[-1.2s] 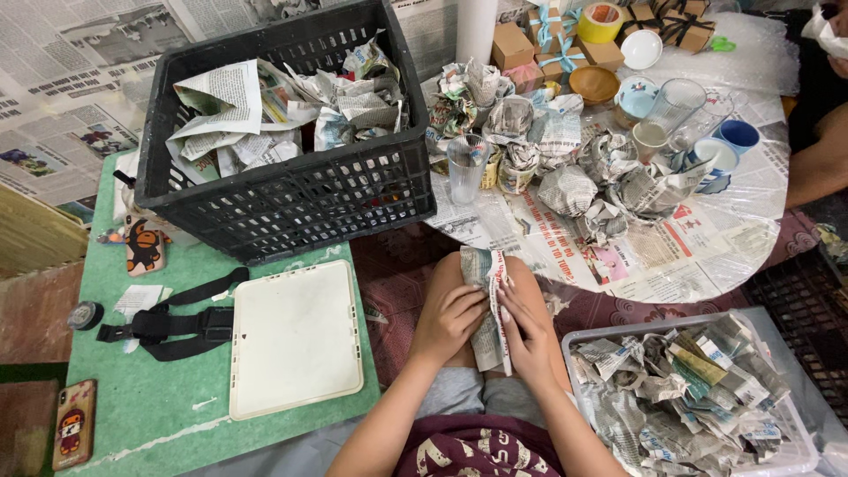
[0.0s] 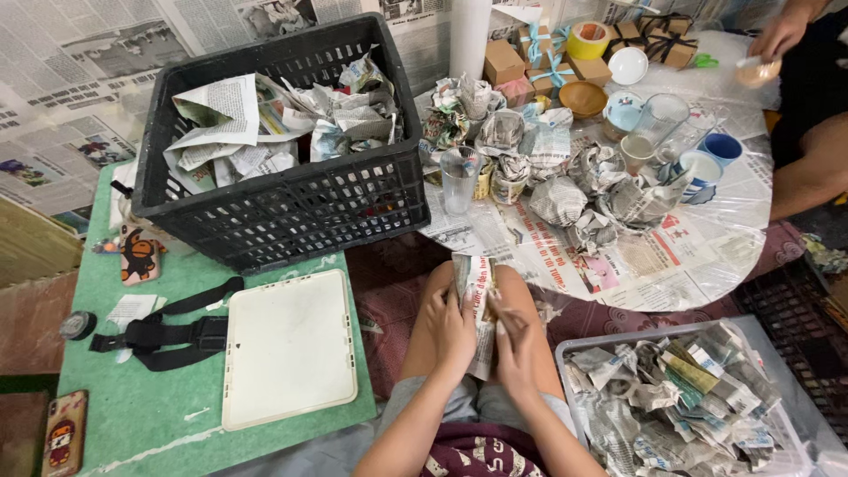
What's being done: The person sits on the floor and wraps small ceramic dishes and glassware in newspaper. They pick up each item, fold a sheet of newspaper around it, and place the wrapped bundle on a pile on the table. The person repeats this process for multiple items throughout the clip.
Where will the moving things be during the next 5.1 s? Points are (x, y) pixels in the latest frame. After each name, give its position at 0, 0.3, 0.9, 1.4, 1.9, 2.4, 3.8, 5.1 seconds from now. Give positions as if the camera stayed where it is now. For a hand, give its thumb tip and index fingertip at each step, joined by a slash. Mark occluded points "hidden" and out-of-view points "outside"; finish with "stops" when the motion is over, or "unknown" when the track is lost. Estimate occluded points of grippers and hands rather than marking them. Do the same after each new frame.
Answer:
ceramic cup in newspaper wrapping: (478, 313) (480, 311) (537, 288) (548, 283) (559, 297) (556, 300) (537, 289) (526, 295)
left hand: (467, 297)/(456, 285) (466, 299)/(458, 281) (503, 286)/(514, 260) (515, 299)/(518, 279) (474, 299)/(472, 286) (502, 282)/(507, 269) (499, 316)/(502, 300) (488, 289)/(489, 283)
right hand: (500, 327)/(506, 307) (497, 307)/(504, 288) (522, 306)/(547, 277) (522, 301)/(542, 277) (544, 298)/(583, 286) (529, 307)/(556, 292) (505, 303)/(550, 282) (495, 312)/(518, 287)

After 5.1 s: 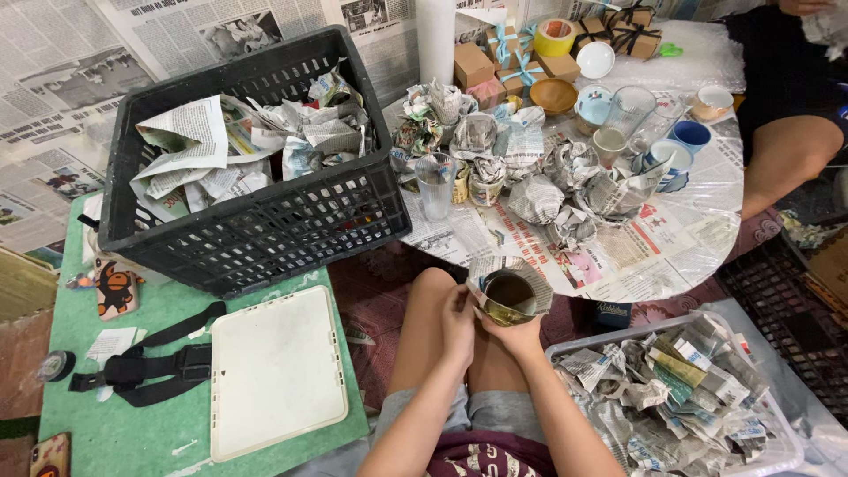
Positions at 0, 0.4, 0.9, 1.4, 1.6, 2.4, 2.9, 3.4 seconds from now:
left hand: (472, 291)/(473, 285) (521, 317)/(520, 289) (499, 313)/(508, 297) (503, 305)/(506, 294) (526, 288)/(522, 255) (504, 320)/(509, 304) (504, 320)/(510, 311) (477, 308)/(471, 293)

